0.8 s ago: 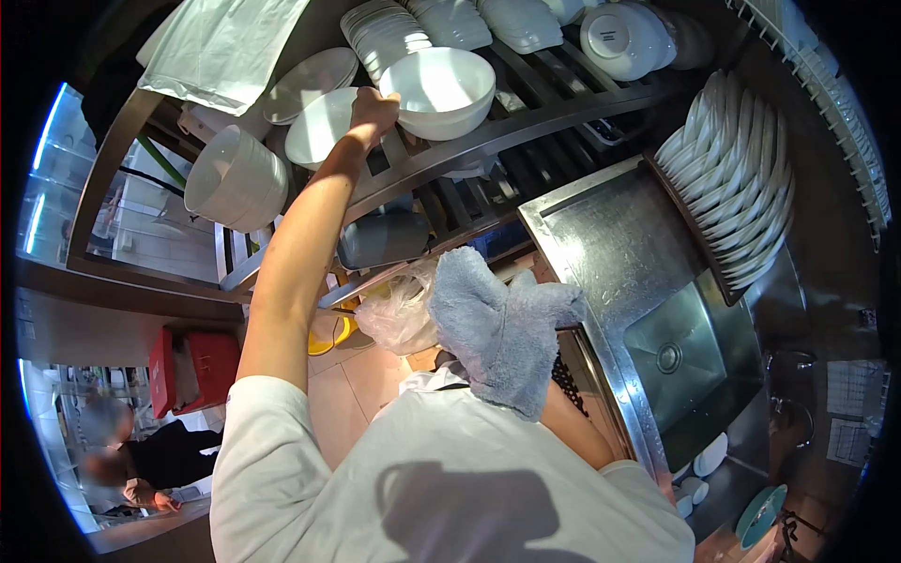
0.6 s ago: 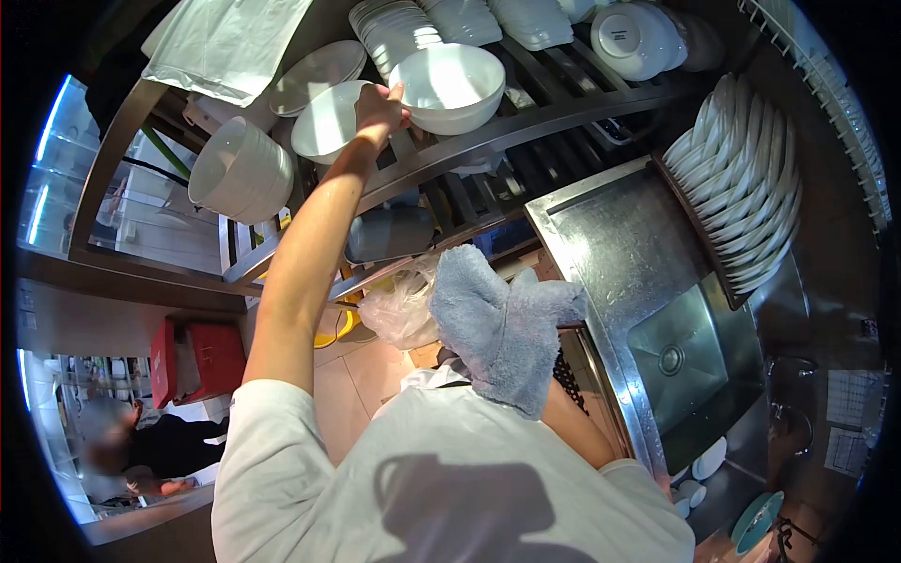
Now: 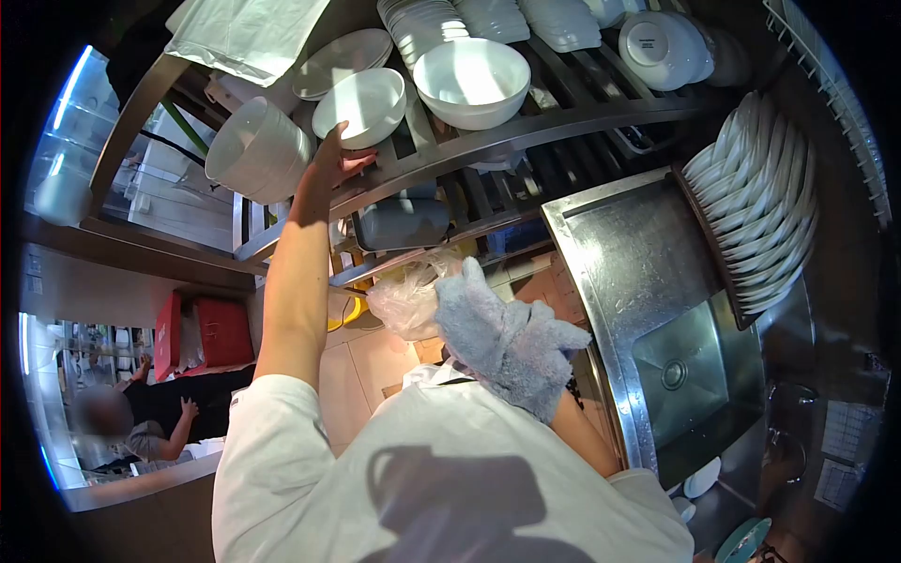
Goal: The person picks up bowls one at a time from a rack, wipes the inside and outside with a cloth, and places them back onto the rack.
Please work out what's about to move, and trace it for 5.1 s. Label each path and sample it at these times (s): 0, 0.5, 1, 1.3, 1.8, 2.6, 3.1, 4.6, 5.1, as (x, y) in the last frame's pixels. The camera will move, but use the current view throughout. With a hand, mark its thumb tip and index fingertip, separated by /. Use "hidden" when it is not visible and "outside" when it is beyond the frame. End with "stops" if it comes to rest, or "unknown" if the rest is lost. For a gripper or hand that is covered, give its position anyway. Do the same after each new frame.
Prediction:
gray cloth: (507, 342) (521, 294) (454, 290) (455, 282) (452, 252) (472, 266) (496, 235) (488, 231) (469, 317)
white ceramic bowl: (359, 108) (346, 187) (421, 271) (412, 292) (418, 293) (412, 223) (400, 206) (412, 283) (423, 266)
left hand: (347, 118)/(354, 132) (333, 236)/(320, 204) (406, 300)/(396, 273) (397, 308)/(387, 280) (395, 303)/(388, 274) (393, 269)/(372, 230) (373, 246)/(366, 222) (371, 279)/(380, 271) (389, 237)/(387, 231)
right hand: (499, 327)/(490, 307) (515, 307)/(505, 289) (437, 318)/(433, 287) (445, 328)/(441, 306) (444, 278)/(438, 245) (453, 239)/(445, 236) (467, 218)/(458, 211) (474, 237)/(459, 226) (472, 266)/(443, 259)

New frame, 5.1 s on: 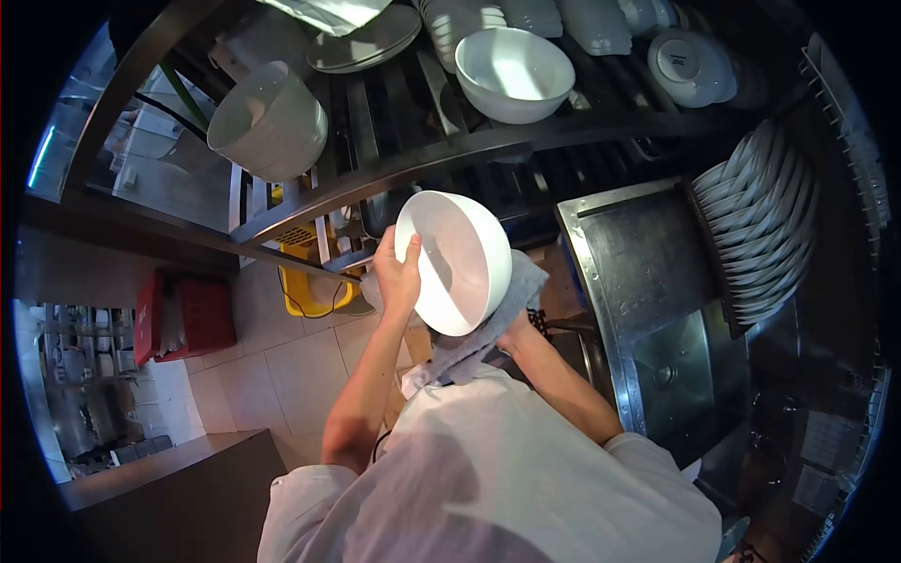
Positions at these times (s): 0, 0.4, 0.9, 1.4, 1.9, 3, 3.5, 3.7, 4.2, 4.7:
gray cloth: (496, 317) (587, 259) (591, 297) (597, 286) (550, 275) (584, 291) (632, 240) (613, 90) (499, 58) (482, 74)
white ceramic bowl: (452, 262) (508, 76) (516, 54) (526, 52) (526, 52) (526, 52) (526, 52) (526, 52) hidden hidden
left hand: (416, 228)/(412, 221) (443, 72)/(440, 66) (471, 38)/(463, 42) (472, 28)/outside unknown
right hand: (501, 265)/(471, 255) (611, 250)/(574, 224) (618, 291)/(590, 270) (577, 276)/(564, 257) (530, 273)/(522, 248) (596, 284)/(583, 243) (600, 236)/(597, 191) (567, 111)/(574, 75) (503, 77)/(498, 68) (453, 30)/(469, 26)

